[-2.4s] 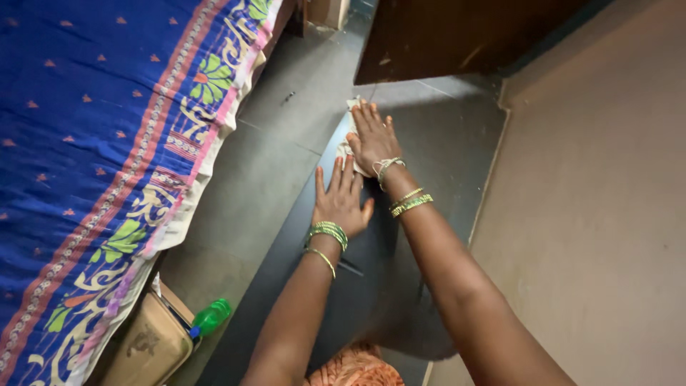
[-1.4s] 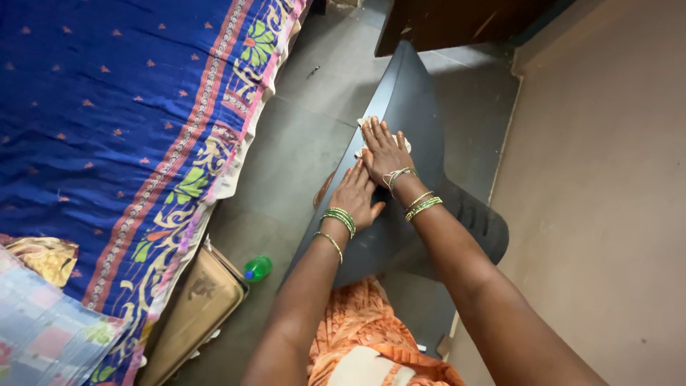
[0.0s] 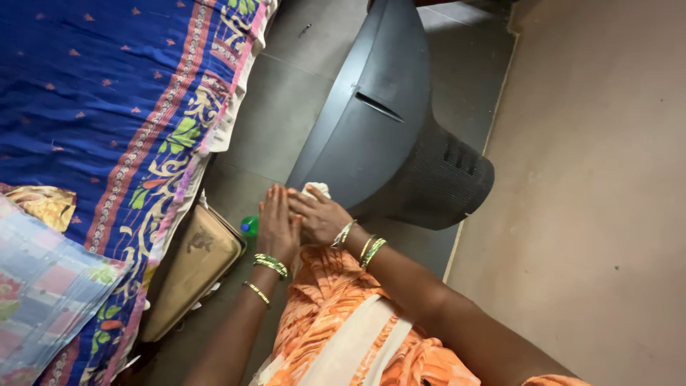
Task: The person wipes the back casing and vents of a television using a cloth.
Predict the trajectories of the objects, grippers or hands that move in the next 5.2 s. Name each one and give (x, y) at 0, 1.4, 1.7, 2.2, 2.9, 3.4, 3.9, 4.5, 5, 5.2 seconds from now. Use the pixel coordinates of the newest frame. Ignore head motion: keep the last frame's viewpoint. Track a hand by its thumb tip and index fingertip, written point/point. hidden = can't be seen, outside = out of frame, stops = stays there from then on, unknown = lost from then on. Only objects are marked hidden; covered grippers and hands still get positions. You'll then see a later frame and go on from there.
white cloth: (315, 193) (364, 149) (383, 131) (367, 97) (385, 116) (393, 131) (358, 105) (357, 102) (433, 144) (411, 117)
left hand: (297, 213)/(280, 188) (348, 193)/(333, 149) (366, 169)/(365, 132) (370, 166)/(363, 135) (367, 168)/(366, 131) (368, 167)/(365, 131) (369, 166)/(363, 135) (372, 166)/(365, 133) (373, 153)/(367, 128) (369, 124)/(363, 104)
right hand: (299, 227)/(286, 204) (341, 167)/(339, 154) (383, 135)/(386, 126) (356, 109)/(358, 100) (384, 129)/(379, 118) (394, 123)/(394, 118) (355, 117)/(352, 100) (359, 114)/(356, 101) (433, 151)/(436, 136) (410, 133)/(416, 114)

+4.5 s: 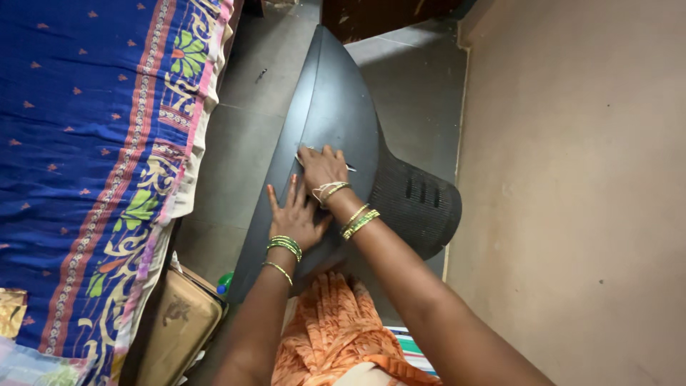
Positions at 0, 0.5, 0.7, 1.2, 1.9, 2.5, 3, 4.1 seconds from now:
white cloth: (303, 159) (390, 184) (361, 163) (338, 138) (315, 75) (326, 74) (351, 157) (298, 245)
left hand: (329, 219)/(317, 187) (328, 206)/(319, 180) (320, 177)/(311, 158) (328, 170)/(318, 140) (333, 171)/(322, 140) (323, 174)/(313, 143) (322, 185)/(313, 155) (301, 285)/(297, 250)
right hand: (307, 170)/(302, 157) (391, 190)/(391, 175) (363, 178)/(365, 160) (337, 147)/(348, 125) (313, 85)/(311, 64) (324, 88)/(322, 64) (343, 176)/(351, 149) (283, 281)/(287, 246)

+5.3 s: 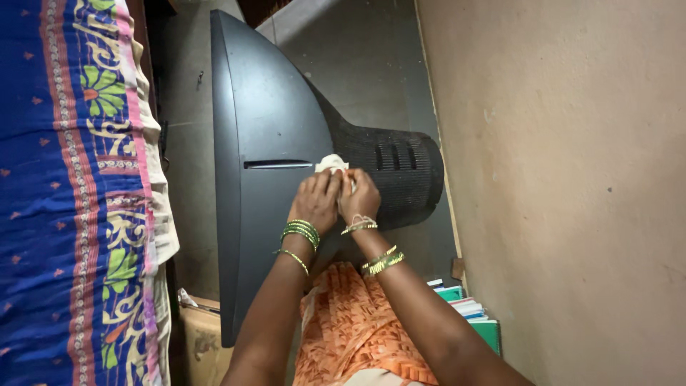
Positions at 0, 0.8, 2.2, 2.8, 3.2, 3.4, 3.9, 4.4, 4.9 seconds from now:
white cloth: (332, 165) (338, 164) (349, 176) (359, 174) (356, 173) (345, 176) (347, 183) (344, 173) (345, 146)
left hand: (335, 198)/(337, 170) (336, 194)/(336, 168) (339, 198)/(339, 179) (336, 192)/(331, 164) (336, 193)/(331, 164) (337, 192)/(331, 165) (336, 193)/(331, 163) (339, 190)/(334, 162) (349, 195)/(341, 162)
right hand: (343, 174)/(347, 173) (344, 170)/(344, 160) (344, 180)/(349, 175) (358, 179)/(358, 174) (355, 181)/(355, 175) (347, 184)/(345, 177) (350, 188)/(348, 180) (346, 179)/(346, 172) (344, 144)/(350, 143)

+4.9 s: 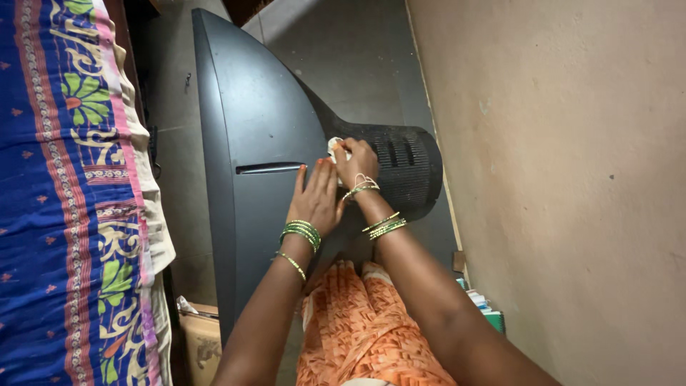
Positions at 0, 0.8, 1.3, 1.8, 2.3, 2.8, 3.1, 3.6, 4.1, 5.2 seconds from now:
white cloth: (337, 148) (352, 144) (361, 137) (333, 125) (385, 132) (357, 169) (326, 186) (379, 178) (416, 185) (359, 185)
left hand: (344, 199)/(333, 166) (376, 187)/(367, 171) (388, 178)/(382, 166) (386, 182)/(372, 156) (421, 190)/(410, 168) (366, 220)/(368, 214) (346, 240)/(340, 225) (378, 239)/(380, 214) (403, 231)/(407, 209) (354, 239)/(352, 204)
right hand: (336, 146)/(341, 145) (357, 141)/(360, 141) (369, 133)/(370, 130) (336, 123)/(329, 113) (394, 132)/(391, 132) (356, 179)/(358, 155) (334, 187)/(332, 163) (381, 197)/(381, 171) (412, 204)/(424, 177) (357, 210)/(357, 186)

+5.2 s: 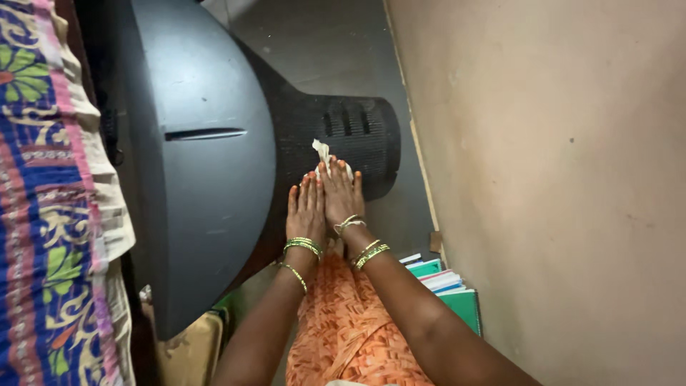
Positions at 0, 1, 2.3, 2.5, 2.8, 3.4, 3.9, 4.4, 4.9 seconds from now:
white cloth: (327, 161) (306, 172) (228, 248) (232, 224) (235, 178) (245, 95) (257, 78) (281, 135) (280, 222)
left hand: (322, 216)/(319, 180) (316, 220)/(308, 189) (257, 324)/(209, 275) (261, 304)/(213, 249) (257, 259)/(213, 200) (268, 169)/(234, 112) (275, 144)/(246, 91) (277, 206)/(262, 148) (264, 301)/(251, 237)
right hand: (325, 187)/(325, 162) (291, 193)/(311, 170) (235, 284)/(216, 251) (236, 258)/(220, 225) (236, 213)/(222, 179) (251, 132)/(239, 96) (262, 113)/(255, 76) (274, 171)/(277, 132) (267, 254)/(271, 215)

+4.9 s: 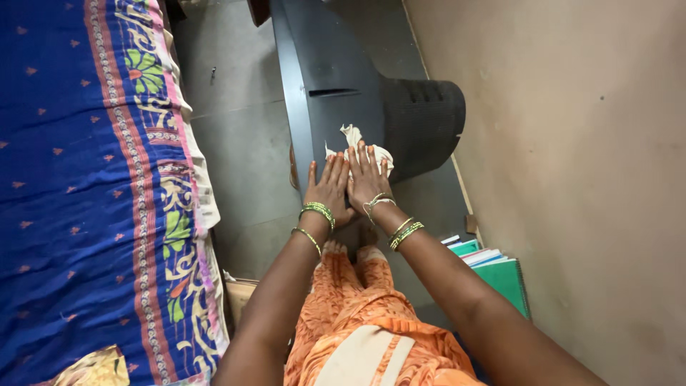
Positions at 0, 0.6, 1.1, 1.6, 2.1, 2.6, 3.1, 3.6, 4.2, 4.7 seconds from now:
white cloth: (360, 152) (347, 181) (347, 159) (345, 124) (341, 116) (350, 119) (347, 99) (371, 106) (340, 117) (335, 112)
left hand: (354, 209)/(343, 160) (349, 240)/(334, 194) (334, 197)/(334, 171) (333, 162)/(333, 138) (327, 145)/(326, 128) (333, 151)/(336, 131) (326, 130)/(328, 105) (354, 138)/(354, 110) (334, 161)/(325, 128) (327, 153)/(320, 128)
right hand: (350, 179)/(353, 147) (343, 213)/(339, 182) (343, 189)/(338, 158) (341, 154)/(336, 123) (334, 141)/(333, 111) (342, 147)/(340, 116) (333, 123)/(331, 94) (356, 125)/(361, 98) (328, 146)/(326, 113) (328, 142)/(321, 111)

